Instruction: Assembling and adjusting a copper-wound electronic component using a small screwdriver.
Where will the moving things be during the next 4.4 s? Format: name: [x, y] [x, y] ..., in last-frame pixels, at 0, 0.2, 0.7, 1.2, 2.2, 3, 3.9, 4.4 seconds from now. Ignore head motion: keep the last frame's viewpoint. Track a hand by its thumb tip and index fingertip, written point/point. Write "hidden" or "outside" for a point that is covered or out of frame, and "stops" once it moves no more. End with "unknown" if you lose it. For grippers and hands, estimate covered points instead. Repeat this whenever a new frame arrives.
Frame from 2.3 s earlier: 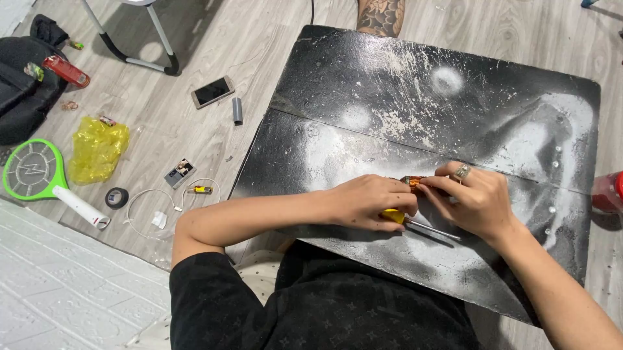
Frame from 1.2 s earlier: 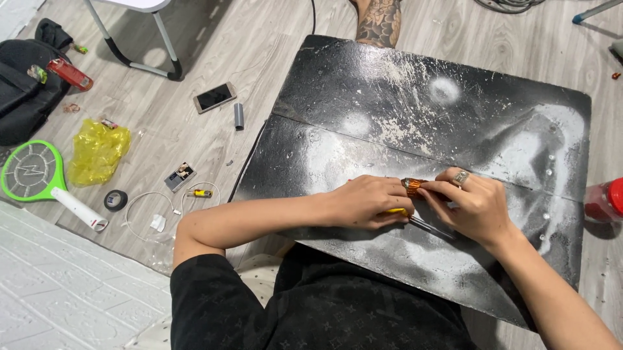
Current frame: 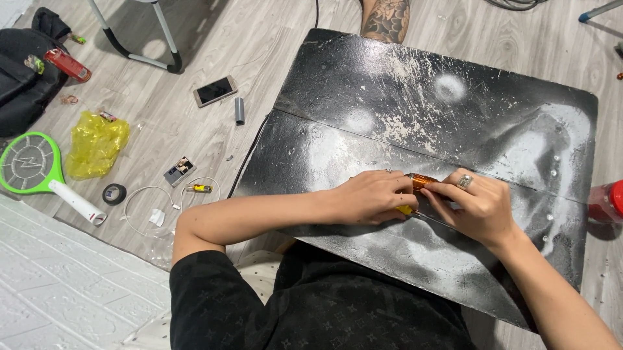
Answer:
yellow-handled screwdriver: [406, 209] [408, 208] [406, 209] [407, 207] [406, 199] [409, 191] [403, 196] [403, 195]
left hand: [402, 213]/[409, 202] [408, 210]/[411, 200] [403, 213]/[412, 204] [409, 209]/[411, 200] [414, 203]/[412, 197] [415, 192]/[414, 188] [408, 196]/[406, 195] [410, 196]/[408, 194]

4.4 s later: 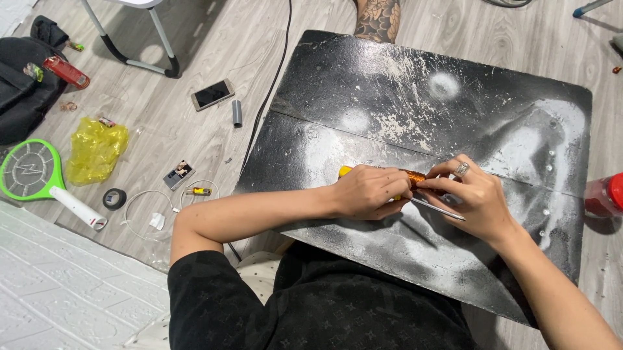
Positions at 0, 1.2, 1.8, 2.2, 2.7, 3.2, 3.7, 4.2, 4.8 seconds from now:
yellow-handled screwdriver: [400, 194] [396, 188] [398, 195] [399, 198] [400, 221] [396, 198] [401, 201] [400, 200] [404, 194]
copper-wound coil component: [416, 178] [413, 202] [442, 176] [460, 161] [466, 157] [464, 158] [459, 154] [461, 155] [450, 154]
left hand: [406, 195]/[404, 194] [402, 188]/[398, 183] [403, 190]/[399, 190] [403, 195]/[401, 194] [407, 223]/[401, 223] [406, 200]/[404, 194] [410, 213]/[412, 199] [402, 204]/[403, 192] [406, 199]/[407, 189]
right hand: [428, 190]/[423, 183] [404, 212]/[405, 205] [425, 188]/[421, 173] [423, 171]/[421, 164] [433, 170]/[423, 160] [419, 204]/[410, 197] [424, 187]/[432, 189] [425, 186]/[436, 191] [428, 185]/[437, 187]

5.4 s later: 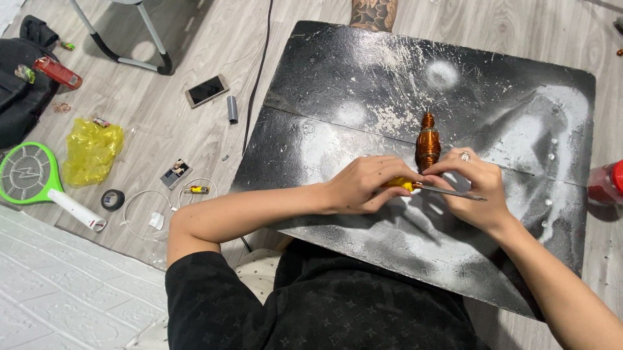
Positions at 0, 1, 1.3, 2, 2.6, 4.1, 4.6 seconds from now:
yellow-handled screwdriver: [407, 184] [406, 190] [402, 193] [400, 189] [400, 186] [398, 193] [398, 200]
copper-wound coil component: [427, 146] [428, 146] [424, 146] [419, 146] [419, 145] [430, 139] [464, 133]
left hand: [408, 189]/[416, 180] [409, 194]/[410, 188] [410, 207]/[411, 180] [409, 196]/[409, 176] [408, 192]/[407, 179] [406, 194]/[403, 189] [406, 200]/[400, 201]
right hand: [426, 184]/[426, 176] [420, 180]/[421, 176] [418, 181]/[422, 178] [417, 184]/[423, 180] [417, 183]/[418, 178] [408, 180]/[405, 167] [437, 152]/[433, 121]

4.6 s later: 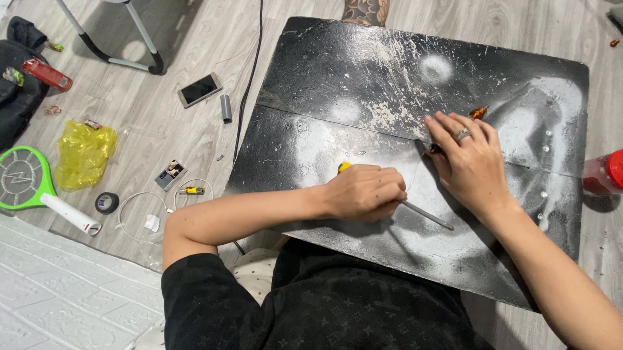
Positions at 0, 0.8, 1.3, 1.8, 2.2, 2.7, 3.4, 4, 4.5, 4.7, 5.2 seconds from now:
yellow-handled screwdriver: [394, 197] [392, 167] [395, 177] [395, 175] [389, 161] [389, 158] [390, 189] [382, 153] [400, 181] [405, 190] [398, 172]
copper-wound coil component: [459, 128] [488, 130] stops
left hand: [402, 197]/[396, 198] [405, 173]/[406, 162] [403, 182]/[404, 171] [403, 180]/[406, 166] [396, 161]/[396, 161] [398, 158]/[405, 157] [398, 193]/[402, 178] [395, 153]/[399, 153] [403, 186]/[415, 186] [407, 193]/[420, 180] [401, 177]/[416, 158]
right hand: [432, 147]/[428, 117] [433, 167]/[416, 149] [421, 174]/[416, 169] [429, 158]/[430, 158] [417, 176]/[419, 177] [421, 177]/[412, 182] [425, 164]/[429, 166] [423, 176]/[408, 175] [415, 178]/[413, 177] [430, 164]/[426, 163] [433, 174]/[433, 176]

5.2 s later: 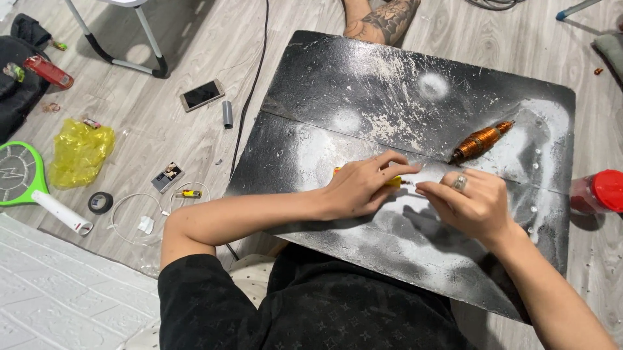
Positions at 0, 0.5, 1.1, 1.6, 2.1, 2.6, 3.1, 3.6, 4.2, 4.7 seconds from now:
yellow-handled screwdriver: [395, 182] [403, 198] [397, 182] [404, 189] [399, 196] [388, 178] [398, 201] [390, 175] [393, 214] [386, 176]
left hand: [398, 187]/[413, 169] [405, 201]/[420, 193] [402, 193]/[404, 185] [403, 195]/[410, 196] [402, 197]/[418, 170] [400, 180]/[407, 179] [403, 207]/[407, 205] [393, 179]/[404, 180] [404, 216]/[408, 209] [402, 179]/[404, 172]
right hand: [429, 185]/[429, 187] [431, 177]/[417, 173] [426, 193]/[428, 191] [427, 189]/[419, 191] [439, 177]/[435, 179] [422, 184]/[412, 184] [430, 185]/[425, 189] [412, 191]/[410, 190] [429, 182]/[432, 182] [425, 189]/[423, 193]

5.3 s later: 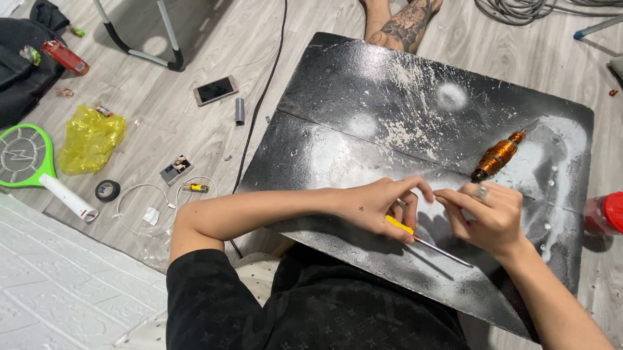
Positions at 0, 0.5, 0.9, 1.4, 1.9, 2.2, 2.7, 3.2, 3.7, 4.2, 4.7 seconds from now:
yellow-handled screwdriver: [408, 230] [398, 189] [397, 195] [400, 202] [403, 209] [410, 234] [402, 206] [392, 161] [401, 225] [400, 219] [401, 217]
left hand: [407, 242]/[429, 204] [407, 190]/[409, 190] [414, 187]/[415, 187] [404, 206]/[407, 203] [408, 205]/[409, 205] [407, 236]/[436, 188] [405, 218]/[407, 211] [404, 164]/[412, 162] [400, 233]/[431, 187] [403, 230]/[410, 218] [404, 230]/[404, 220]
right hand: [447, 194]/[440, 194] [460, 181]/[458, 182] [433, 196]/[428, 191] [448, 183]/[459, 186] [431, 198]/[429, 194] [448, 185]/[452, 192] [448, 185]/[452, 193] [433, 199]/[426, 196] [437, 187]/[440, 186] stops

